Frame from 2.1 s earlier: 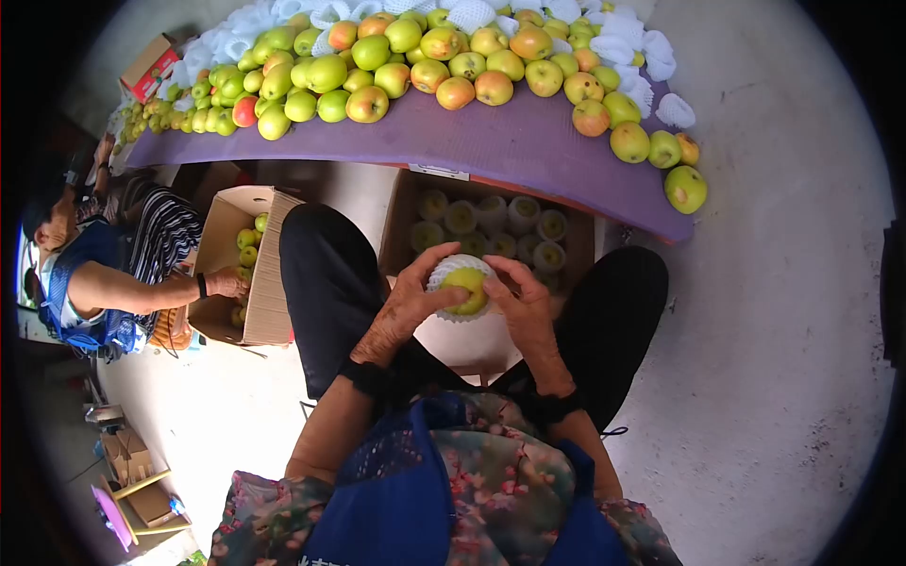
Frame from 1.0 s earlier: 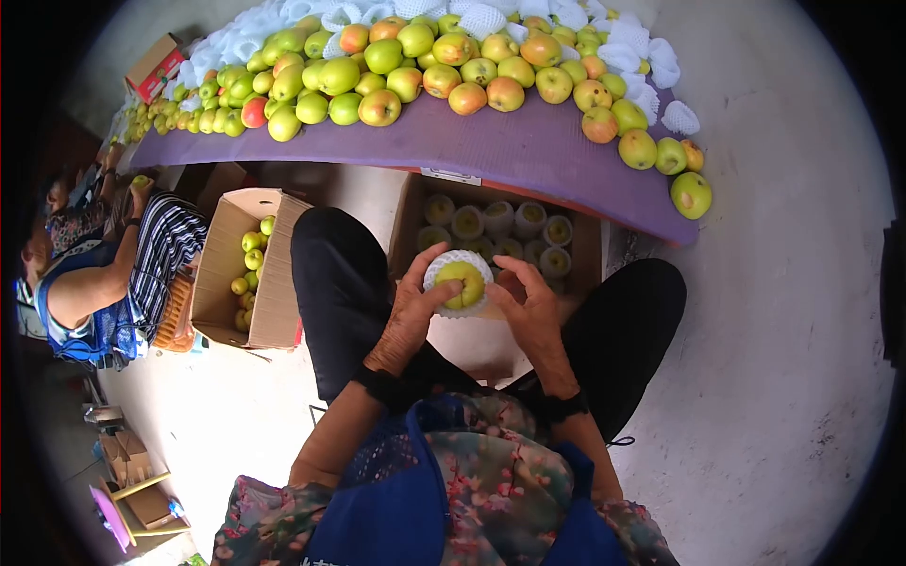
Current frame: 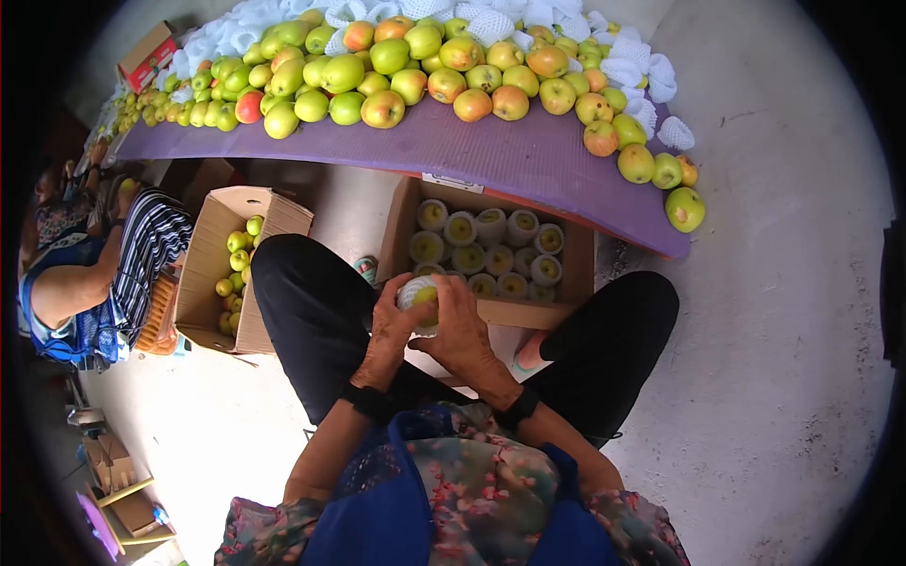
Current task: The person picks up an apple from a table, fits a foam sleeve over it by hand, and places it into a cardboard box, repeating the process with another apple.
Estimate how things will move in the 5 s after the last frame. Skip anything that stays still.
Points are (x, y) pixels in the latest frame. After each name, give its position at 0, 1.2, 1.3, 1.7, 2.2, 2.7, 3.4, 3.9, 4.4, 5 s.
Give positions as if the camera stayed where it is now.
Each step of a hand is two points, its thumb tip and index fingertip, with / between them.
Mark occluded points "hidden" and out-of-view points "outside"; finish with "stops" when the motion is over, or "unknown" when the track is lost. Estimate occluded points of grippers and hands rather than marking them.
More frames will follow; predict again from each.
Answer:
green apple in white foam sleeve: (420, 300) (413, 310) (420, 303) (441, 247) (415, 226) (416, 233) (420, 226) (428, 228) stops
left hand: (430, 304)/(412, 278) (430, 310)/(419, 289) (416, 299)/(402, 279) (341, 200)/(353, 197) (328, 175)/(345, 173) (350, 168)/(364, 166) (367, 168)/(379, 168) (382, 175)/(387, 177) stops
right hand: (415, 343)/(436, 273) (423, 337)/(433, 287) (434, 328)/(447, 279) (486, 280)/(504, 231) (459, 268)/(466, 232) (455, 274)/(455, 240) (464, 264)/(448, 242) (467, 266)/(451, 244) (468, 260)/(453, 240) (475, 261)/(476, 246)

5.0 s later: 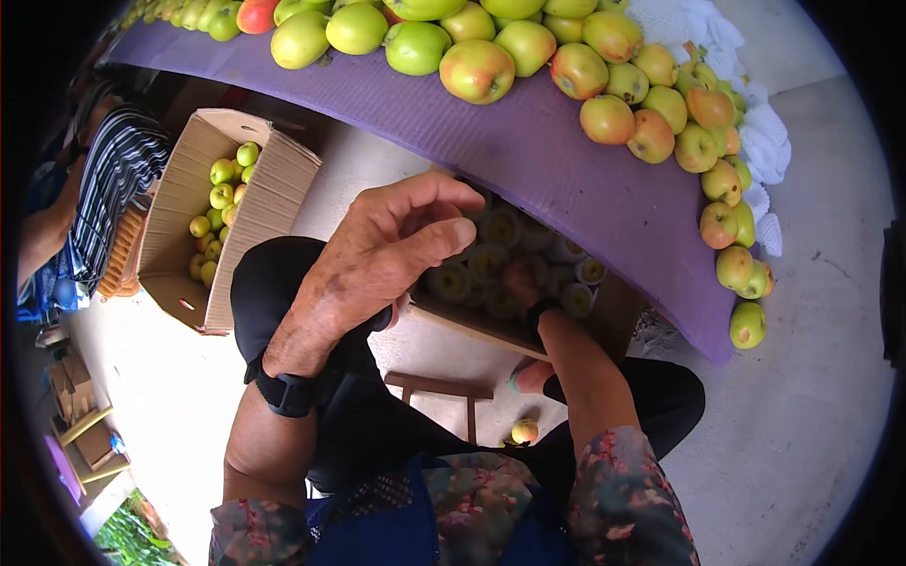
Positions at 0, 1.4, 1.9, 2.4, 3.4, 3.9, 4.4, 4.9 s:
yellow-green blushed apple: (607, 120) (607, 120) (607, 120) (607, 120) (604, 120) (602, 120) (565, 201) (567, 204)
left hand: (470, 233)/(470, 214) (486, 236)/(486, 216) (476, 238)/(476, 218) (485, 240)/(482, 218) (552, 219)/(554, 206) (562, 224)/(563, 216) (590, 181)/(597, 175) (600, 208)/(590, 197)
right hand: (503, 263)/(508, 245) (501, 254)/(501, 241) (495, 257)/(497, 238) (490, 255)/(489, 243) (610, 162)/(610, 113) (617, 135)/(603, 106) (573, 248)/(625, 188) (770, 203)/(779, 194)

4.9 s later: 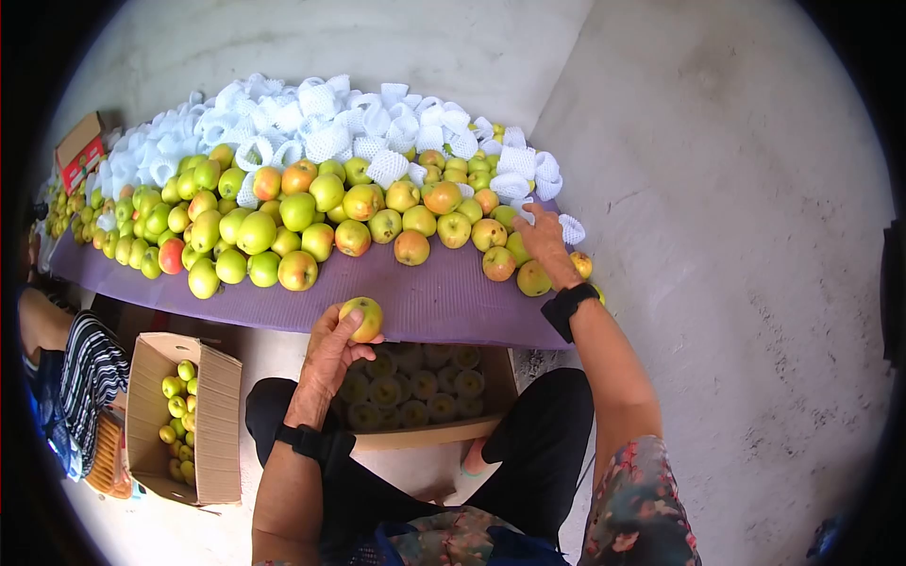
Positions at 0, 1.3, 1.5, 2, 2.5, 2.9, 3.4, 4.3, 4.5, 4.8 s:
yellow-green blushed apple: (361, 318) (343, 318) (345, 327) (353, 343) (348, 338) (347, 339) (348, 345) (350, 344) (355, 345) (358, 363)
white foam net sleeve: (528, 214) (410, 304) (398, 301) (370, 303) (377, 320) (383, 328) (378, 331) (359, 320) (360, 326) (352, 346)
left hand: (357, 310)/(366, 308) (325, 322)/(342, 295) (338, 343)/(341, 301) (355, 367)/(345, 318) (355, 359)/(341, 318) (356, 356)/(341, 323) (359, 363)/(342, 331) (325, 334)/(333, 321) (325, 338)/(331, 326) (323, 337)/(324, 339)
right hand: (515, 219)/(525, 206) (413, 305)/(415, 282) (397, 304)/(404, 293) (367, 319)/(366, 306) (374, 334)/(364, 314) (383, 328)/(376, 315) (377, 342)/(372, 325) (352, 354)/(356, 320) (357, 351)/(355, 325) (359, 366)/(356, 340)

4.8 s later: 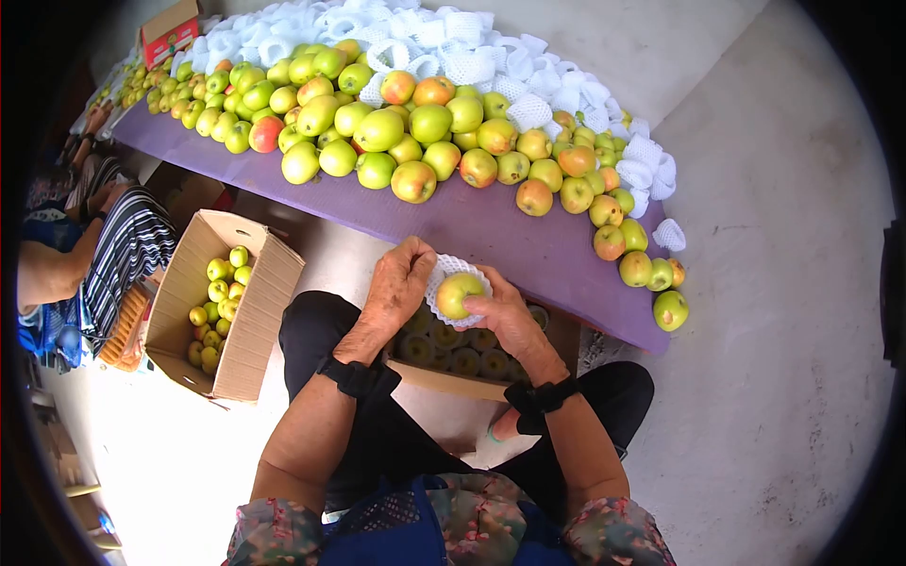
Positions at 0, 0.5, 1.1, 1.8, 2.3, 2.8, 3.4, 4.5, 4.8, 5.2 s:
yellow-green blushed apple: (459, 296) (466, 290) (454, 260) (456, 264) (472, 278) (467, 288) (465, 285) (486, 303) (478, 300) (479, 319)
white foam net sleeve: (446, 276) (467, 270) (460, 236) (462, 241) (477, 255) (469, 266) (469, 263) (489, 281) (484, 278) (484, 296)
left hand: (429, 258)/(428, 260) (467, 296)/(461, 267) (450, 256)/(455, 245) (455, 264)/(452, 246) (474, 285)/(471, 258) (474, 303)/(470, 270) (469, 294)/(465, 257) (483, 308)/(486, 277) (472, 301)/(478, 272) (471, 319)/(487, 284)
right hand: (465, 299)/(461, 271) (471, 305)/(476, 257) (482, 273)/(482, 254) (486, 276)/(483, 261) (500, 284)/(501, 265) (495, 289)/(498, 269) (484, 319)/(512, 252) (454, 328)/(515, 266) (456, 348)/(522, 263) (456, 370)/(511, 269)

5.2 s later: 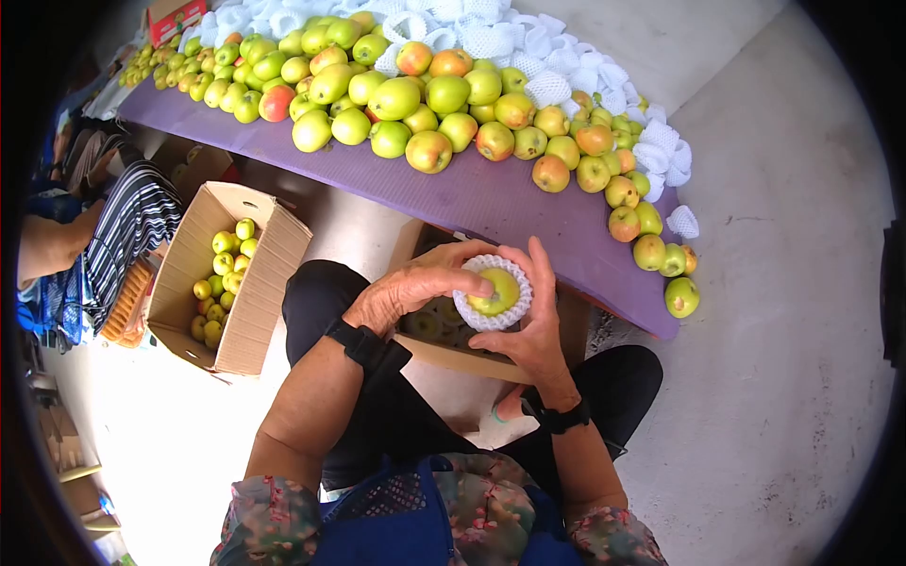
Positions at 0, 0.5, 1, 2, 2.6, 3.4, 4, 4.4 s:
yellow-green blushed apple: (494, 291) (491, 286) (487, 283) (517, 284) (491, 301) stops
white foam net sleeve: (500, 267) (494, 263) (490, 260) (492, 284) (484, 303) stops
left hand: (487, 291)/(502, 257) (487, 291)/(494, 252) (488, 282)/(485, 253) (485, 230)/(481, 225) (463, 214)/(472, 227) (484, 233)/(481, 239) stops
right hand: (469, 344)/(529, 241) (520, 282)/(519, 266) (502, 301)/(515, 268) (505, 308)/(520, 258) (493, 315)/(496, 285) (485, 315)/(487, 289) (481, 312)/(486, 286) (494, 312)/(494, 282)

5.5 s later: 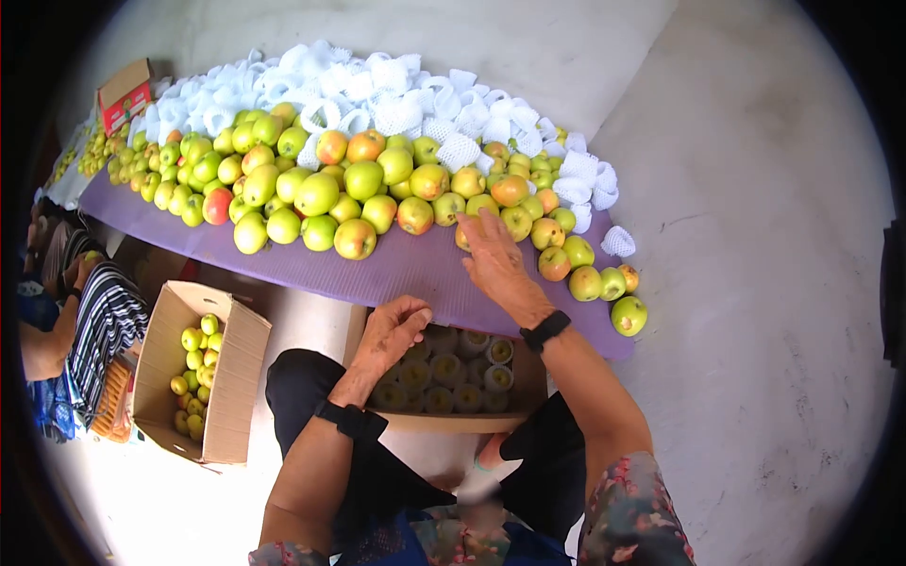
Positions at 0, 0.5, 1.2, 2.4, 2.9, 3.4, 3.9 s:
yellow-orange apple: (466, 236) (473, 240) (412, 311) (402, 293) (420, 306) (420, 312) (422, 315)
white foam net sleeve: (457, 151) (457, 151) (457, 151) (469, 294) (413, 382) (422, 359) (425, 348)
left hand: (426, 313)/(428, 315) (425, 313)/(426, 311) (402, 285)/(421, 299) (380, 275)/(407, 281) (397, 287)/(423, 289) (416, 302)/(429, 308) (415, 302)/(444, 311)
right hand: (469, 253)/(464, 218) (472, 253)/(470, 229) (464, 172)/(477, 155) (490, 280)/(479, 277) (422, 366)/(411, 353) (433, 338)/(429, 322) (443, 319)/(442, 315)

